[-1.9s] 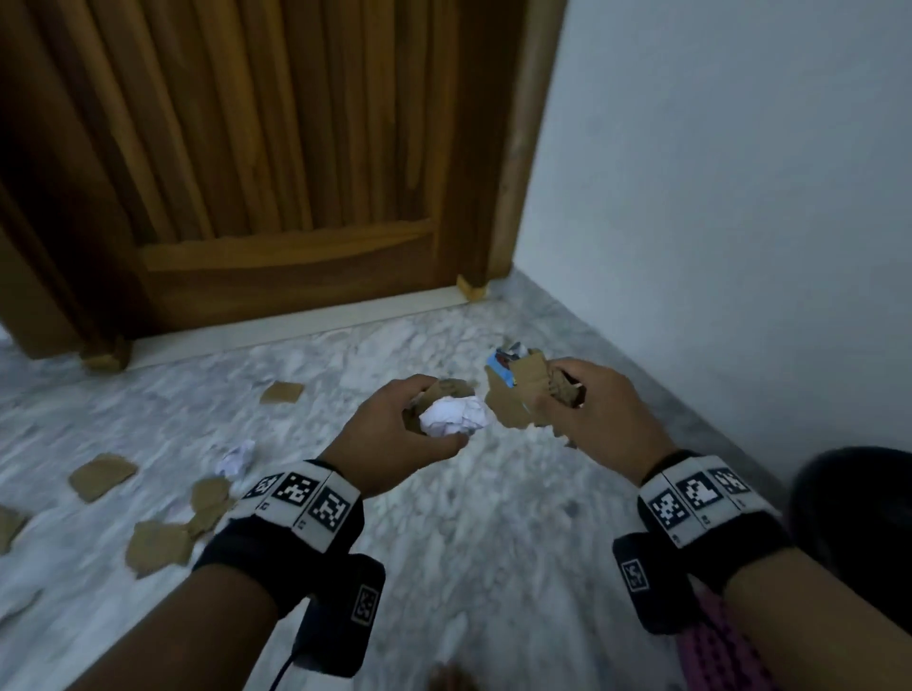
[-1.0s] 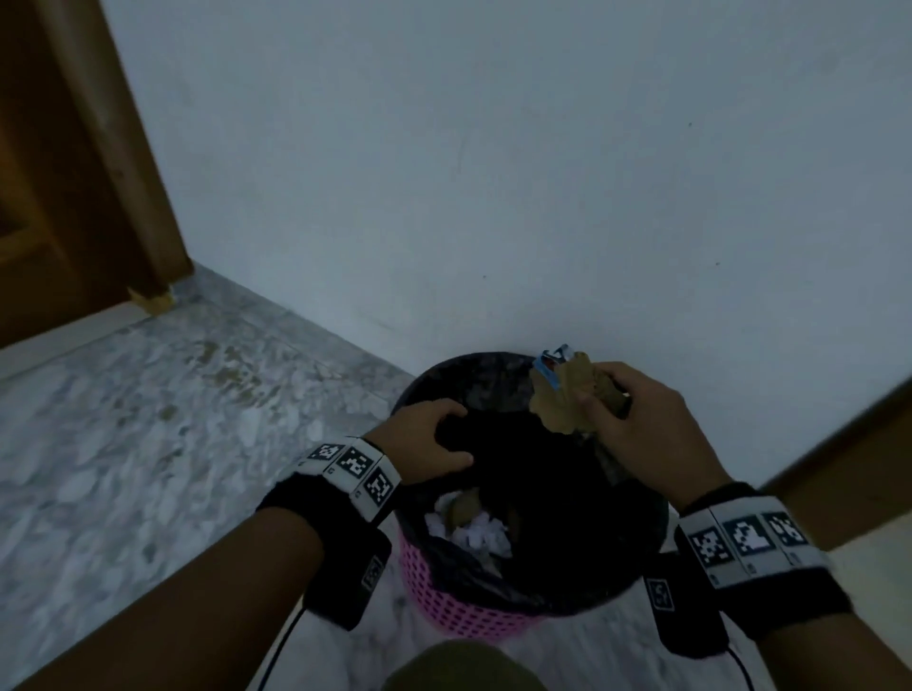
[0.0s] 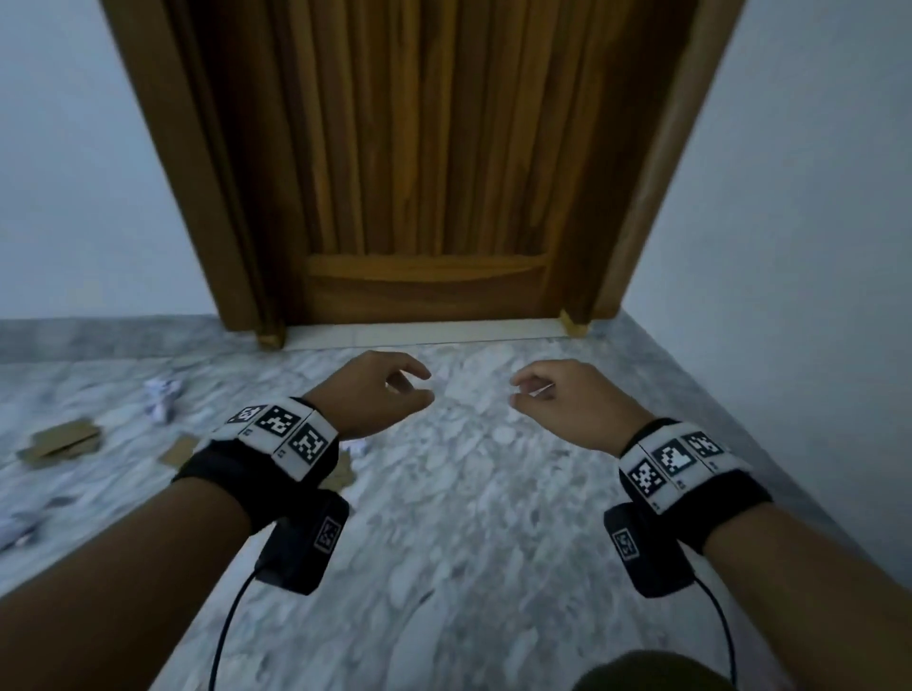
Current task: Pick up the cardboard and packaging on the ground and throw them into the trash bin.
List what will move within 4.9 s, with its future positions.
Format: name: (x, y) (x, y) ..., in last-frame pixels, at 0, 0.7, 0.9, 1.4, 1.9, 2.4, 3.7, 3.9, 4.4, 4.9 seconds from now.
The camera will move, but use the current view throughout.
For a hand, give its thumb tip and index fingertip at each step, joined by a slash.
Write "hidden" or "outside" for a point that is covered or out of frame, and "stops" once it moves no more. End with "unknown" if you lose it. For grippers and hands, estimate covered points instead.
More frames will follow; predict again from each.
small brown cardboard piece: (399, 390) (399, 390) (399, 390) (394, 388) (388, 396) (364, 462) (335, 468) (334, 470) (332, 490) (329, 492)
small crumpled white paper: (355, 447) (355, 447) (355, 447) (367, 446) (348, 439) (332, 517) (308, 496) (308, 499) (275, 493) (273, 502)
pointed brown cardboard piece: (300, 494) (300, 494) (300, 494) (300, 494) (300, 494) (300, 494) (294, 481) (295, 483) (265, 474) (262, 482)
left hand: (441, 391)/(437, 377) (364, 420)/(358, 422) (369, 424)/(358, 437) (371, 446)/(361, 432) (363, 438)/(349, 426) (350, 516)/(327, 511) (317, 496)/(282, 463) (315, 500)/(295, 484) (291, 496)/(264, 484) (290, 502)/(261, 487)
right hand: (508, 395)/(509, 386) (404, 394)/(406, 392) (401, 393)/(404, 394) (396, 395)/(404, 384) (391, 397)/(394, 400) (369, 460)/(383, 467) (334, 471)/(331, 453) (334, 472)/(345, 467) (334, 485)/(336, 479) (330, 492)/(332, 487)

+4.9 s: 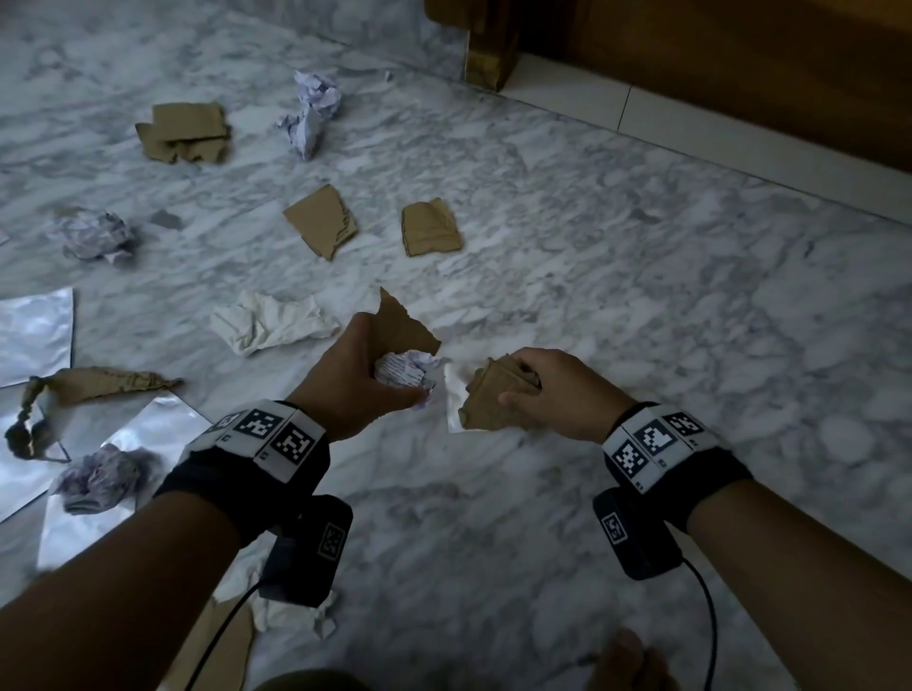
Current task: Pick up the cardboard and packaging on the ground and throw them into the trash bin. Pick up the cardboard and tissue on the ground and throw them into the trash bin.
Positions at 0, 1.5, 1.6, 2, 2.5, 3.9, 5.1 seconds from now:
small brown cardboard piece: (496, 393) (460, 419) (460, 418) (458, 418) (537, 353) hidden hidden
small crumpled white paper: (408, 370) (376, 393) (378, 393) (381, 393) (407, 366) hidden hidden
pointed brown cardboard piece: (402, 328) (360, 355) (362, 355) (366, 356) (394, 313) hidden hidden
small silver foil packet: (456, 396) (439, 394) (439, 394) (436, 400) (515, 322) hidden hidden
left hand: (433, 396)/(397, 340) (402, 420)/(353, 344) (404, 419)/(354, 347) (407, 419)/(359, 351) (440, 400)/(383, 299) unknown
right hand: (498, 397)/(503, 384) (463, 423)/(479, 416) (464, 424)/(476, 412) (463, 418)/(471, 409) (535, 364)/(537, 350) unknown

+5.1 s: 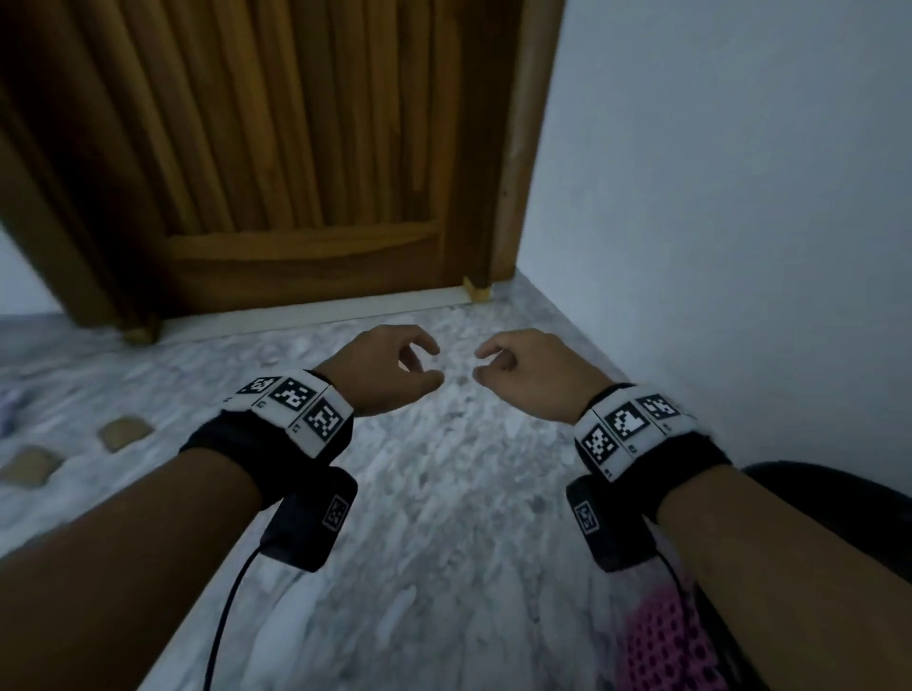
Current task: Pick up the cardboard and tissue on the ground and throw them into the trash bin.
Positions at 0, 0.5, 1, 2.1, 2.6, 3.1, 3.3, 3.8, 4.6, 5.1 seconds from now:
crumpled white tissue with cardboard scrap: (87, 682) (87, 682) (87, 682) (66, 677) (35, 681) outside outside outside outside outside
left hand: (454, 372)/(446, 352) (108, 518)/(95, 493) outside outside outside outside outside outside outside outside
right hand: (472, 365)/(474, 353) (170, 486)/(174, 464) outside outside/(54, 668) (37, 678)/(47, 671) outside outside outside outside outside

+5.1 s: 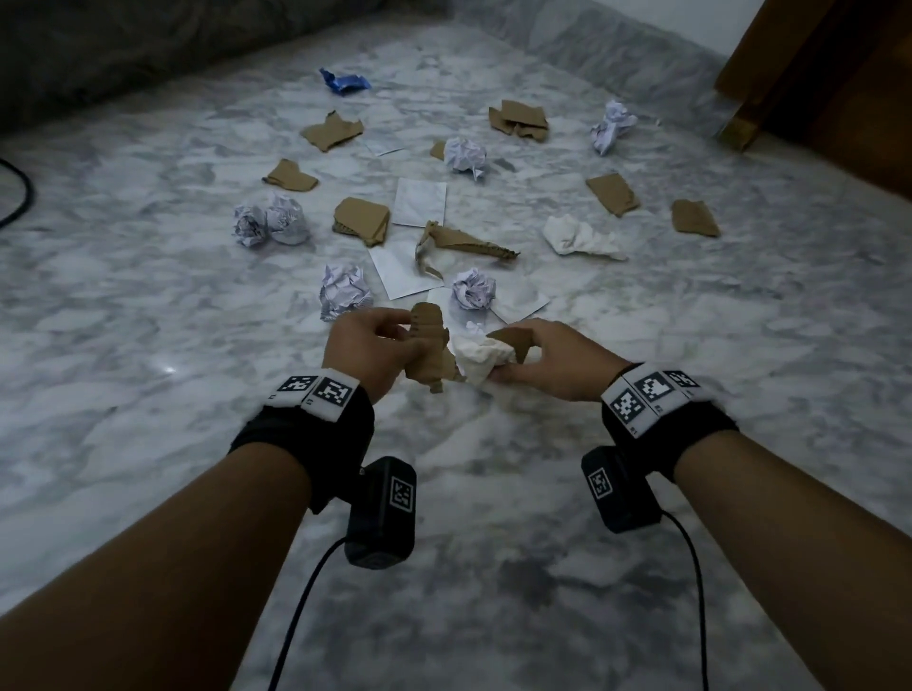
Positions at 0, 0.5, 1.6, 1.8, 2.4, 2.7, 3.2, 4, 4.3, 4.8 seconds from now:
crumpled white tissue with cardboard scrap: (483, 355) (466, 358) (483, 360) (515, 348) (513, 310) (507, 310) (505, 318) (555, 357) (555, 362) (561, 321)
torn corrugated cardboard pieces: (428, 346) (423, 361) (441, 346) (458, 328) (475, 323) (474, 320) (435, 308) (507, 316) (515, 320) (495, 292)
crumpled paper ball: (473, 289) (473, 289) (473, 289) (473, 289) (473, 289) (473, 289) (486, 278) (564, 316) (577, 311) (598, 302)
silver foil packet: (443, 313) (443, 313) (443, 313) (443, 313) (443, 313) (443, 313) (439, 337) (511, 342) (514, 354) (498, 325)
silver foil packet: (519, 301) (519, 301) (519, 301) (519, 301) hidden hidden hidden hidden hidden (551, 340)
left hand: (428, 346)/(423, 323) (430, 366)/(422, 332) (447, 358)/(436, 337) (458, 338)/(450, 335) (464, 320)/(456, 319) (471, 323)/(463, 310) (431, 313)/(431, 307) (500, 316)/(495, 316) (509, 317)/(509, 315) (494, 289)/(490, 291)
right hand: (491, 374)/(486, 347) (467, 367)/(462, 347) (489, 372)/(506, 321) (519, 358)/(531, 319) (515, 312)/(528, 308) (517, 317)/(519, 298) (508, 320)/(502, 291) (533, 342)/(527, 315) (544, 339)/(527, 317) (561, 320)/(572, 286)

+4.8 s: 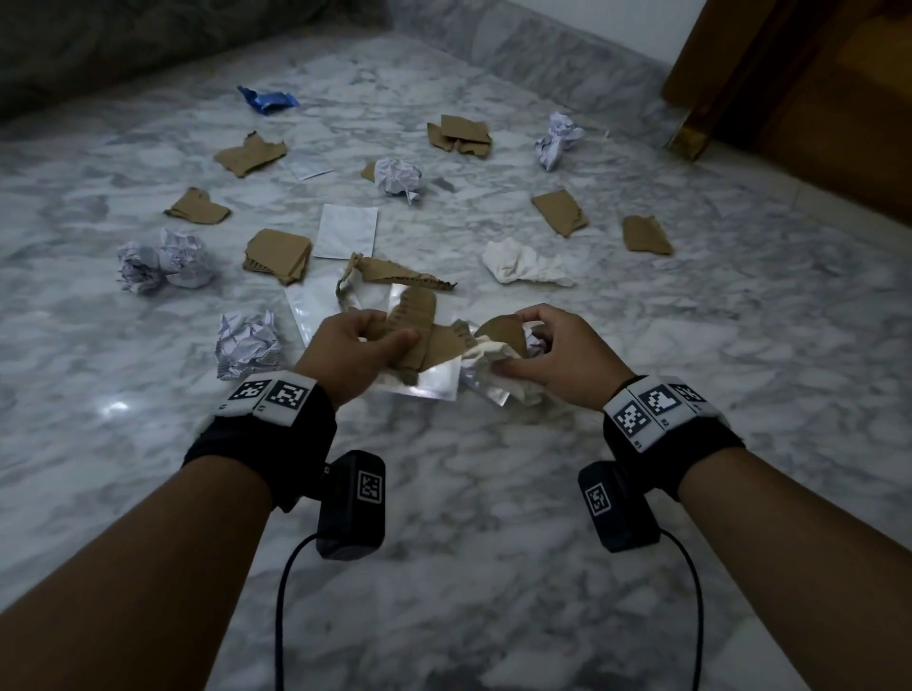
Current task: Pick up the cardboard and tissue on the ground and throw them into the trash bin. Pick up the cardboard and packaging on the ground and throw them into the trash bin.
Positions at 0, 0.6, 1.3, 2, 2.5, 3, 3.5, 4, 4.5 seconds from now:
crumpled white tissue with cardboard scrap: (500, 360) (733, 256) hidden hidden hidden hidden hidden hidden hidden
torn corrugated cardboard pieces: (420, 335) (556, 240) hidden hidden hidden hidden hidden hidden hidden
crumpled paper ball: (536, 341) (805, 272) hidden hidden hidden hidden hidden hidden hidden
silver foil packet: (428, 370) (562, 284) hidden hidden hidden hidden hidden hidden hidden
silver foil packet: (487, 385) outside hidden hidden hidden hidden hidden hidden hidden
left hand: (414, 336)/(409, 339) (566, 220)/(559, 175) unknown
right hand: (492, 367)/(506, 324) (751, 274)/(786, 200) unknown

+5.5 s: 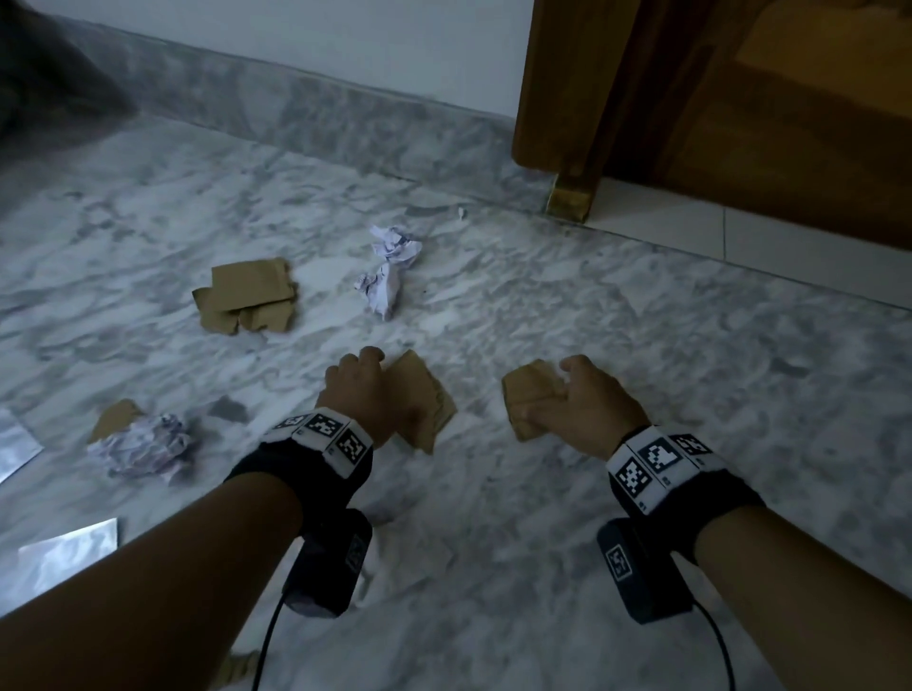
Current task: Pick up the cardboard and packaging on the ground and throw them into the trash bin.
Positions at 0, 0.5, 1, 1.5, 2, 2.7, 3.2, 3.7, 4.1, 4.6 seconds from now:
angular torn cardboard piece: (419, 399) (415, 397) (291, 594) outside outside outside outside outside outside outside
squarish creased cardboard piece: (532, 398) (511, 407) (416, 519) (340, 585) (309, 604) (255, 624) outside outside outside outside
crumpled white tissue: (399, 556) (399, 556) (370, 552) (340, 548) (308, 545) (271, 558) outside outside outside outside
long torn cardboard strip: hidden (181, 683) (181, 683) (204, 677) (226, 672) outside outside outside outside outside
left hand: (419, 407)/(381, 358) (400, 387)/(405, 373) (261, 580)/(264, 594) outside outside/(179, 655) outside outside outside outside outside
right hand: (525, 412)/(559, 370) (523, 413)/(534, 392) (409, 527)/(434, 514) (328, 604)/(352, 569) (292, 621)/(291, 531) (247, 640)/(253, 606) outside outside outside outside

